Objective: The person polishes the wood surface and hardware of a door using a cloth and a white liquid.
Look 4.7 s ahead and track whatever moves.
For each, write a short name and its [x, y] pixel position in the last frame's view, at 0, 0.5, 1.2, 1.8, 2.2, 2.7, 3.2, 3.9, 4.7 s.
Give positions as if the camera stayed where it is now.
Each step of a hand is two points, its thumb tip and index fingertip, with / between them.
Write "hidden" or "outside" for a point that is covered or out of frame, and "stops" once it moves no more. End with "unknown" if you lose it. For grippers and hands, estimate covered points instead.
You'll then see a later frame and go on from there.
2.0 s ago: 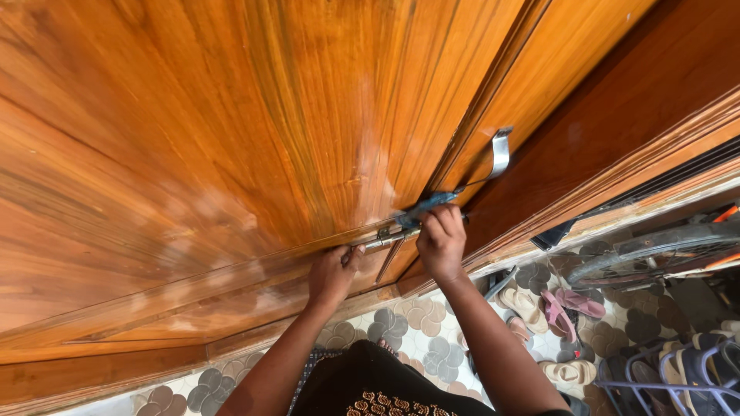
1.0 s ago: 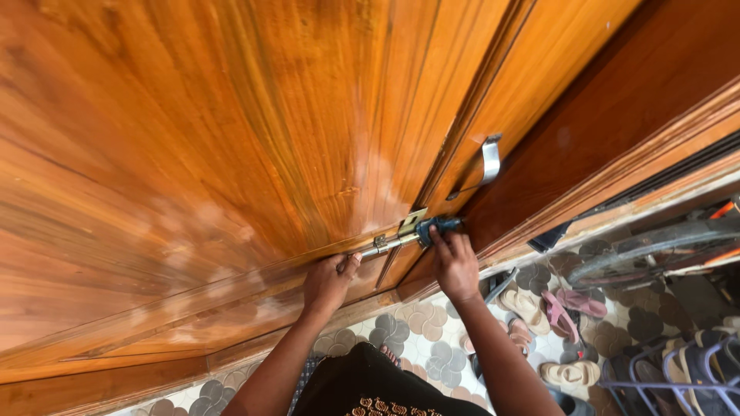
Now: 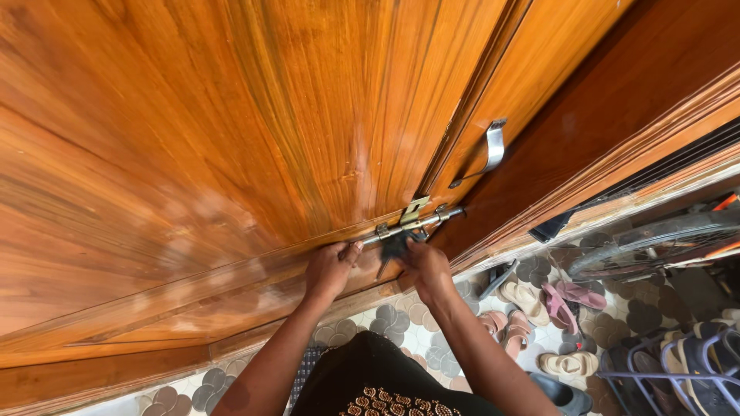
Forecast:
small blue patterned cloth: [397, 246] [380, 244] [415, 257] [470, 233] [476, 150] [477, 158] [470, 156] stops
left hand: [361, 241]/[357, 255] [359, 243]/[354, 255] [409, 263]/[406, 259] [463, 249]/[473, 239] [484, 182]/[491, 169] [486, 200]/[500, 192] [486, 192]/[496, 188] [476, 190]/[499, 183] [481, 194]/[500, 190]
right hand: [410, 243]/[402, 244] [394, 240]/[388, 244] [532, 237]/[531, 240] [539, 218]/[536, 226] [562, 225]/[581, 232] [564, 222]/[558, 210] [559, 217]/[553, 202] [540, 217]/[545, 207] [557, 225]/[562, 210]

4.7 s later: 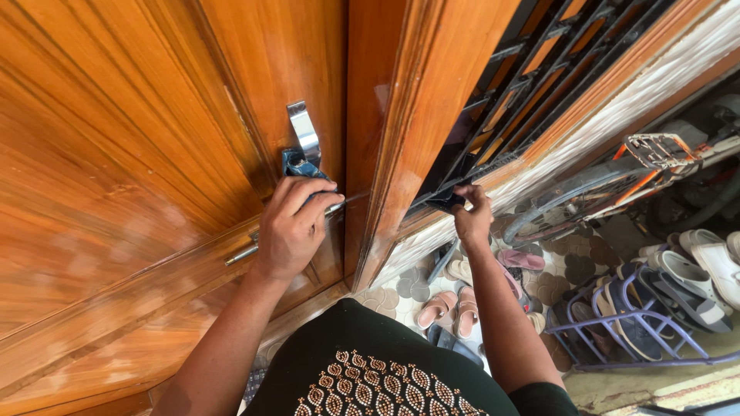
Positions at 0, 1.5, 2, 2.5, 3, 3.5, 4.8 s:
small blue patterned cloth: [301, 165] [145, 133] [85, 144] [19, 157] outside outside outside
left hand: [323, 204]/[338, 198] [275, 296]/[272, 265] [179, 248]/[106, 240] [170, 252]/[95, 237] [136, 274]/[92, 255] [95, 300]/[35, 290] [37, 327]/outside
right hand: [457, 210]/[459, 194] [157, 166]/[134, 173] [102, 178]/[72, 176] [65, 184]/[14, 187] [11, 235]/outside outside outside

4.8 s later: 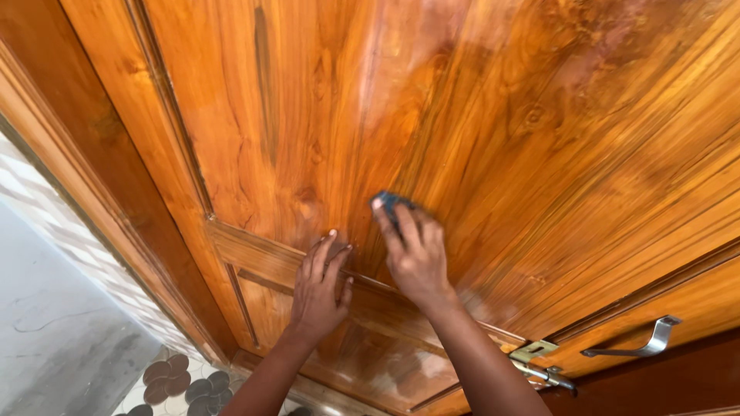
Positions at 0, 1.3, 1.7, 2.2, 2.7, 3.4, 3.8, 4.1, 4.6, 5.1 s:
small blue patterned cloth: [390, 205] [283, 173] [301, 153] [226, 206] [351, 265] [526, 355] [500, 384] [474, 361] [431, 328] [451, 332]
left hand: [347, 279]/[346, 245] [217, 240]/[222, 216] [212, 247]/[210, 247] [190, 238]/[184, 210] [315, 289]/[328, 272] [473, 379]/[505, 351] [475, 393]/[483, 350] [458, 361]/[454, 359] [427, 323]/[420, 325] [418, 331]/[425, 322]
right hand: [409, 231]/[394, 206] [291, 202]/[267, 175] [298, 168]/[275, 144] [231, 232]/[218, 210] [351, 286]/[341, 267] [510, 373]/[510, 356] [520, 395]/[521, 377] [503, 374]/[502, 361] [414, 356]/[448, 350] [493, 344]/[504, 344]

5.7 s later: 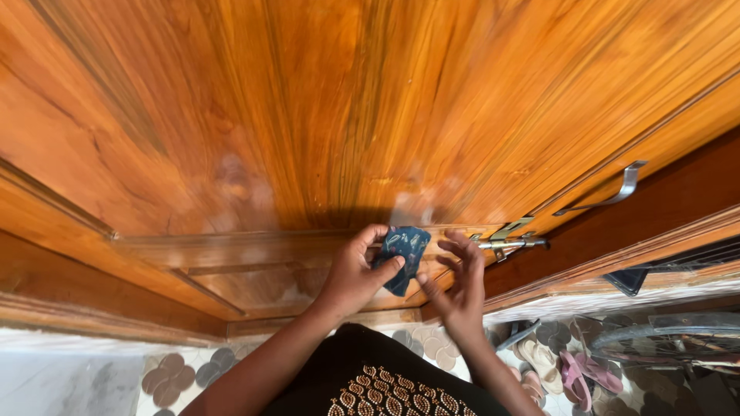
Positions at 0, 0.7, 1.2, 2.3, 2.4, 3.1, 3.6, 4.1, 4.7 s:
small blue patterned cloth: [402, 257] [369, 229] [211, 236] [396, 227] [412, 224] [463, 223] [320, 226] [145, 229] [134, 236]
left hand: [402, 261]/[396, 238] [273, 285]/[260, 263] [194, 303]/[182, 283] [370, 264]/[387, 229] [387, 261]/[406, 226] [435, 260]/[451, 225] [313, 264]/[316, 228] [180, 274]/[159, 235] [186, 284]/[128, 250]
right hand: [418, 279]/[445, 241] [375, 240]/[376, 232] [226, 265]/[225, 228] [396, 257]/[397, 230] [412, 254]/[415, 228] [446, 252]/[454, 225] [320, 254]/[316, 230] [182, 267]/[170, 236] [192, 265]/[143, 251]

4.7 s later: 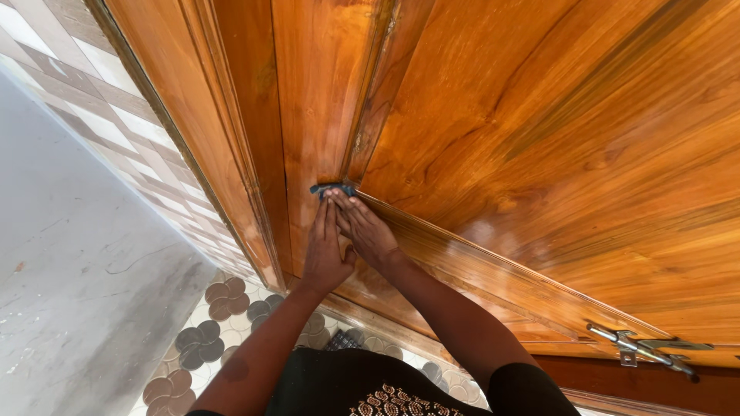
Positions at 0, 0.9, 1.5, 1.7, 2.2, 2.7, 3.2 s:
small blue patterned cloth: [333, 190] [339, 217] [364, 231] [391, 219] [398, 229] [401, 252] [406, 241]
left hand: [351, 249]/[331, 201] [374, 260]/[340, 221] [396, 274]/[367, 231] [414, 275]/[389, 226] [428, 284]/[400, 234] [419, 286]/[389, 246] [374, 279]/[365, 253]
right hand: [352, 234]/[330, 204] [368, 238]/[343, 224] [383, 254]/[366, 233] [400, 255]/[388, 230] [415, 264]/[399, 241] [414, 279]/[401, 255] [418, 263]/[412, 247]

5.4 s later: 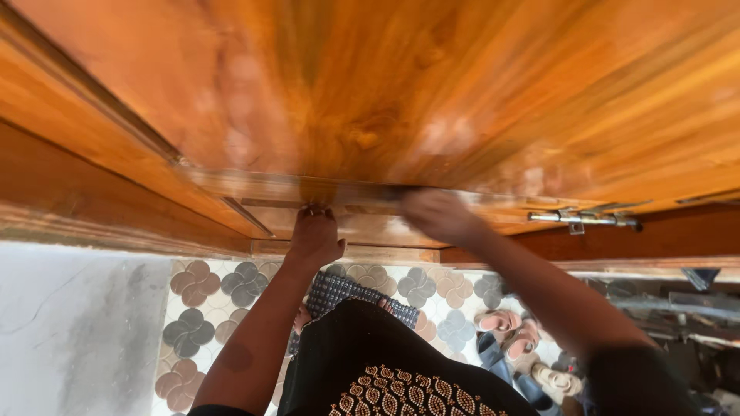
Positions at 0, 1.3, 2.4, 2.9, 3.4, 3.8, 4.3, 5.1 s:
small blue patterned cloth: [397, 193] [457, 240] [489, 203] [530, 206] [441, 202] [443, 207] [434, 209] [445, 207]
left hand: [343, 243]/[326, 213] [442, 236]/[441, 222] [408, 213]/[419, 183] [398, 212]/[415, 180] [413, 223]/[443, 194] [420, 229]/[447, 209] [418, 221]/[432, 209] [414, 227]/[431, 207]
right hand: [403, 219]/[398, 210] [501, 242]/[471, 229] [479, 202]/[496, 200] [521, 207]/[540, 202] [424, 210]/[448, 206] [426, 213]/[459, 211] [423, 213]/[439, 214] [443, 210]/[455, 207]

